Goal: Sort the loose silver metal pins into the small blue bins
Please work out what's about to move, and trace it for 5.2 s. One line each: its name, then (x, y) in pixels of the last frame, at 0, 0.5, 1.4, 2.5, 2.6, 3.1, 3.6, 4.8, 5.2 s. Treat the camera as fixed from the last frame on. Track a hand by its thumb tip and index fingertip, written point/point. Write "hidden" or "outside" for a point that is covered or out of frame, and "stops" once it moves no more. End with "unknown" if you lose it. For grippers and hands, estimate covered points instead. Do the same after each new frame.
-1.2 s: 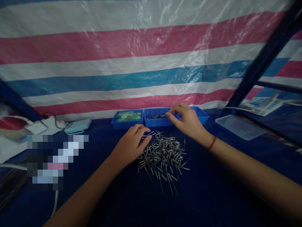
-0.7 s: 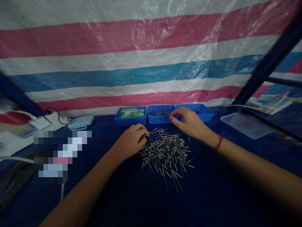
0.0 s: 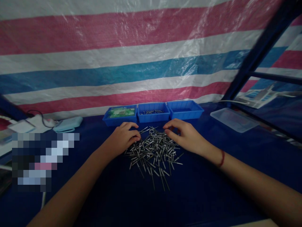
silver metal pin: hidden hidden (157, 139) (157, 129) (156, 115) hidden hidden hidden hidden
left hand: (139, 138)/(140, 139) (137, 138)/(138, 139) (156, 140)/(157, 137) (147, 140)/(149, 127) (138, 131)/(137, 122) (139, 135)/(137, 129) (144, 137)/(146, 129) (142, 143)/(146, 142) (142, 144)/(146, 143)
right hand: (167, 131)/(163, 130) (165, 134)/(161, 135) (158, 141)/(155, 145) (161, 129)/(163, 132) (159, 113)/(161, 116) (162, 125)/(161, 126) (176, 129)/(171, 131) (146, 138)/(146, 142) (150, 139)/(149, 143)

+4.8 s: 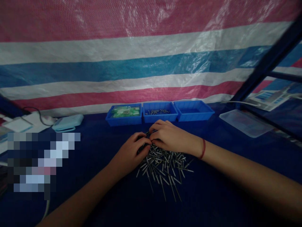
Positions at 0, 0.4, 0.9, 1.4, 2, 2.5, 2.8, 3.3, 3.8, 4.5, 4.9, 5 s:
silver metal pin: hidden hidden hidden hidden (162, 149) (164, 146) (162, 149) (164, 131) hidden hidden hidden hidden
left hand: (150, 146)/(153, 145) (150, 148)/(153, 146) (149, 148)/(154, 148) (158, 146)/(157, 134) (156, 147)/(159, 149) (156, 148)/(159, 146) (156, 149)/(161, 149) (149, 143)/(156, 134) (120, 122)/(128, 121) (141, 137)/(146, 137) (141, 148)/(145, 152) (144, 149)/(147, 150)
right hand: (153, 141)/(153, 144) (157, 142)/(157, 146) (153, 142)/(155, 146) (166, 139)/(166, 141) (162, 150)/(161, 159) (163, 149)/(163, 146) (164, 151)/(162, 151) (168, 133)/(168, 138) (138, 152)/(140, 152) (161, 147)/(163, 149) (173, 146)/(172, 146) (174, 146)/(172, 144)

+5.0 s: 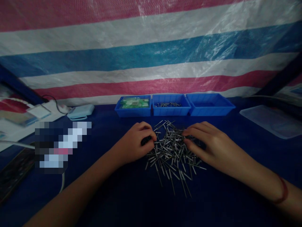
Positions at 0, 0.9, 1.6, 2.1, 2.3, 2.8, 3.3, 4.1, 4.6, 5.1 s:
silver metal pin: hidden hidden (180, 140) (181, 138) (183, 138) (181, 140) (183, 122) hidden hidden hidden
left hand: (152, 141)/(156, 142) (163, 133)/(162, 135) (174, 140)/(176, 136) (179, 143)/(182, 140) (180, 144)/(183, 142) (178, 142)/(180, 139) (176, 141)/(177, 137) (154, 131)/(158, 134) (155, 140)/(161, 141) (161, 145)/(160, 144)
right hand: (186, 140)/(183, 138) (185, 141)/(181, 142) (185, 142)/(184, 146) (185, 140)/(184, 140) (186, 139)/(182, 137) (185, 142)/(179, 141) (188, 123)/(185, 127) (190, 126)/(187, 124) (193, 127)/(189, 126) (190, 129)/(186, 129)

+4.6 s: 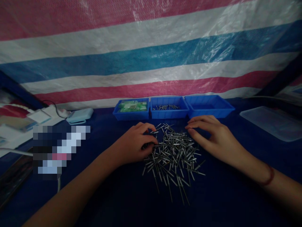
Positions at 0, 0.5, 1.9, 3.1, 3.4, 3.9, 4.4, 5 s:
left hand: (153, 145)/(158, 145) (158, 150)/(157, 148) (157, 138)/(159, 137) (173, 148)/(176, 146) (171, 146)/(176, 144) (174, 149)/(178, 146) (137, 132)/(141, 130) (143, 146)/(144, 147)
right hand: (190, 131)/(186, 130) (188, 133)/(184, 133) (184, 142)/(179, 141) (181, 149)/(178, 156) (183, 149)/(183, 145) (185, 151)/(184, 152) (171, 104)/(171, 98) (182, 141)/(177, 137)

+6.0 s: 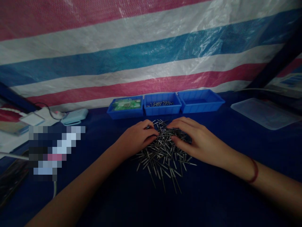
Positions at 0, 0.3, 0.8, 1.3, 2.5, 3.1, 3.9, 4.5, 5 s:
silver metal pin: hidden hidden (163, 132) (167, 135) (166, 140) hidden hidden hidden hidden
silver metal pin: hidden hidden hidden hidden hidden hidden hidden (154, 130) (171, 138)
left hand: (156, 138)/(159, 136) (154, 136)/(155, 136) (158, 133)/(159, 129) (163, 140)/(163, 139) (163, 140)/(160, 140) (149, 133)/(151, 130) (156, 134)/(159, 132) (150, 131)/(151, 131) (168, 143)/(172, 142)
right hand: (174, 137)/(167, 131) (173, 139)/(166, 131) (167, 138)/(164, 140) (169, 136)/(166, 134) (170, 141)/(165, 146) (156, 100)/(157, 100) (180, 127)/(176, 128) (179, 131)/(174, 132) (173, 138)/(169, 139)

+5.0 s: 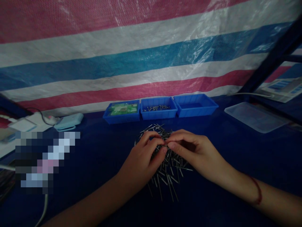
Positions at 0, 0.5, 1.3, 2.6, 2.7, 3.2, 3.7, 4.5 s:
left hand: (164, 149)/(168, 147) (165, 149)/(166, 147) (165, 150)/(164, 149) (156, 150)/(162, 146) (156, 149)/(160, 147) (156, 151)/(159, 148) (156, 152)/(160, 148) (155, 150)/(158, 146)
right hand: (168, 145)/(165, 145) (170, 147)/(164, 145) (171, 145)/(171, 153) (170, 143)/(162, 142) (167, 143)/(165, 144) (160, 140)/(161, 144) (163, 141)/(160, 144) (169, 134)/(167, 136)

